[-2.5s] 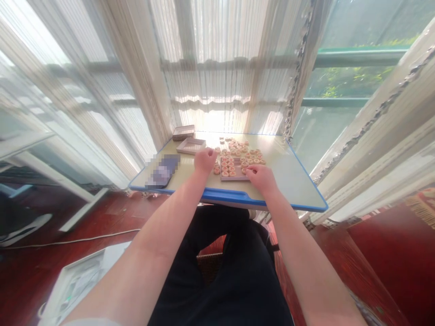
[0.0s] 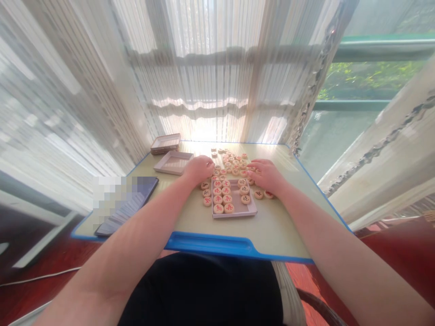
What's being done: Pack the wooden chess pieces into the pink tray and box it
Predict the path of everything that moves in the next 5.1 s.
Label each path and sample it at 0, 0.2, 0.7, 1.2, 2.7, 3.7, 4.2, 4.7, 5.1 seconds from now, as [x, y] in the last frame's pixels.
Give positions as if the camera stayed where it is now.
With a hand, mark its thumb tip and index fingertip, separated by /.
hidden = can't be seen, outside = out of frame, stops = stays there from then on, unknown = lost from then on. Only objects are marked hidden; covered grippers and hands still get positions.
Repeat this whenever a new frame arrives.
left hand: [214, 164]/[214, 167] [214, 166]/[219, 167] [209, 164]/[216, 166] [208, 169]/[220, 168] [211, 165]/[217, 164] [201, 152]/[207, 154] [203, 167]/[211, 163] [207, 167]/[203, 169] [208, 175]/[207, 175]

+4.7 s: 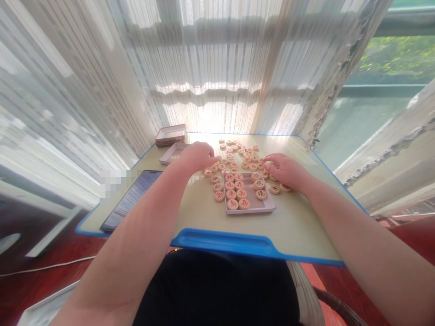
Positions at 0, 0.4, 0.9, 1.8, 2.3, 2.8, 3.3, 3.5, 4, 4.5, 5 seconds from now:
round wooden chess piece: hidden hidden hidden hidden hidden hidden [272, 177] [274, 181] [273, 184] [273, 183] [264, 190]
left hand: [217, 160]/[211, 162] [218, 168]/[217, 169] [226, 166]/[223, 167] [234, 161]/[225, 166] [233, 159]/[222, 167] [235, 161]/[223, 169] stops
right hand: [265, 165]/[262, 162] [264, 165]/[262, 161] [266, 172]/[262, 173] [270, 170]/[268, 170] [271, 171]/[268, 171] [266, 171]/[268, 172] [273, 178]/[274, 173] [277, 184]/[276, 181] [276, 188]/[271, 183] [277, 187]/[271, 181] [270, 192]/[262, 188]

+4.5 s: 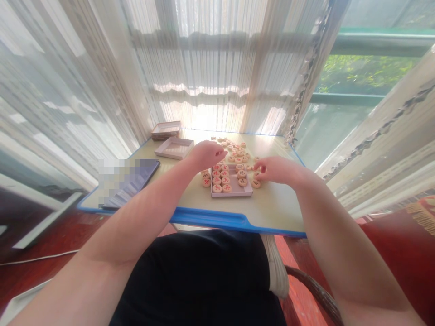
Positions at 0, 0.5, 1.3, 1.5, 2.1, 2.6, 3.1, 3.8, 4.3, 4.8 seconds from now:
round wooden chess piece: [256, 175] [246, 179] [242, 180] stops
left hand: [225, 153]/[215, 160] [225, 153]/[214, 161] [223, 151]/[211, 157] [218, 143]/[207, 152] [209, 135]/[210, 144] [202, 131]/[206, 139] [206, 133]/[209, 144] [209, 139]/[207, 151] [209, 147]/[210, 151] [208, 151]/[210, 150]
right hand: [258, 177]/[254, 173] [250, 179]/[244, 177] [245, 182]/[241, 180] [244, 183]/[241, 181] [244, 182]/[243, 182] [247, 160]/[246, 159] [255, 154]/[255, 154] [260, 155]/[259, 155] [263, 153]/[258, 151] [256, 159]/[251, 158]

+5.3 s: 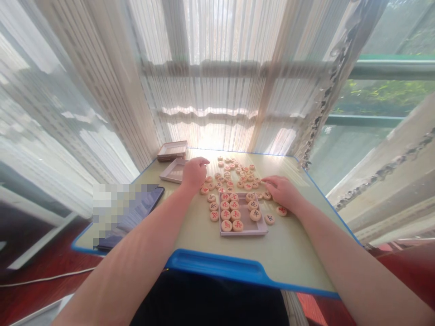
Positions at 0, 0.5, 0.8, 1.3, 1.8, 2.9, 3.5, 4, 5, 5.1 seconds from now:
round wooden chess piece: hidden hidden hidden hidden hidden [222, 182] [246, 188] [251, 181] [251, 192] [252, 193]
left hand: [201, 166]/[209, 164] [202, 173]/[200, 173] [207, 177]/[204, 178] [212, 194]/[215, 192] [217, 185]/[218, 186] [224, 183]/[221, 181] [244, 196]/[249, 188] [250, 186]/[248, 171] [250, 194]/[249, 177] [248, 194]/[250, 180]
right hand: [267, 183]/[261, 182] [264, 184]/[261, 180] [264, 184]/[260, 180] [265, 184]/[262, 180] [271, 183]/[265, 183] [266, 184]/[261, 185] [255, 189]/[251, 185] [252, 187]/[252, 183] [253, 196]/[251, 190] [253, 197]/[253, 193]

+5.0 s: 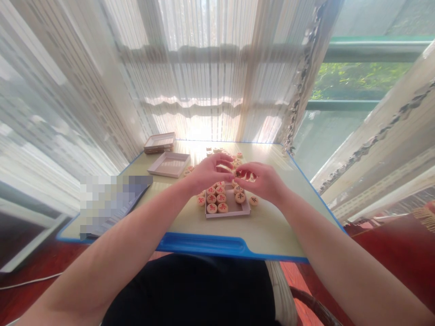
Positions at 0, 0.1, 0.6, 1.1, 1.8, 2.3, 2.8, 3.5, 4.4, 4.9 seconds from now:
round wooden chess piece: [235, 177] [236, 177] [236, 204] [234, 205] [235, 207] [237, 206] [239, 206] stops
left hand: [234, 178]/[234, 163] [232, 179]/[234, 165] [215, 164]/[221, 162] [214, 161]/[220, 160] [209, 160]/[215, 159] [204, 158]/[210, 157] [206, 160]/[214, 159] [207, 162]/[215, 161] [206, 162]/[215, 162] [204, 155]/[210, 155]
right hand: [237, 179]/[236, 174] [237, 181]/[238, 177] [235, 210]/[235, 206] [232, 212]/[233, 209] [236, 205]/[242, 213] [237, 207]/[240, 213] [242, 206]/[245, 216] [244, 206]/[240, 214] [242, 200]/[238, 206] [245, 178]/[243, 180]

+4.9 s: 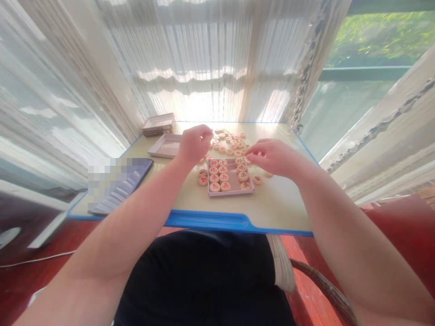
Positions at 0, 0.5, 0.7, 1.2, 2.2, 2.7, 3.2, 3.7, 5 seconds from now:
round wooden chess piece: hidden hidden hidden hidden hidden hidden hidden [215, 148] [233, 149]
left hand: [205, 135]/[212, 134] [208, 136]/[207, 138] [207, 139]/[204, 138] [195, 128]/[200, 130] [205, 146]/[214, 142] [205, 147]/[216, 147] [215, 152]/[214, 150] [216, 149]/[217, 145] [232, 154]/[233, 144]
right hand: [249, 157]/[246, 160] [249, 162]/[253, 153] [255, 162]/[254, 155] [254, 158]/[252, 154] [253, 150]/[249, 147] [254, 150]/[250, 148] [254, 150]/[251, 149] [253, 152]/[252, 147] [235, 155]/[230, 148]

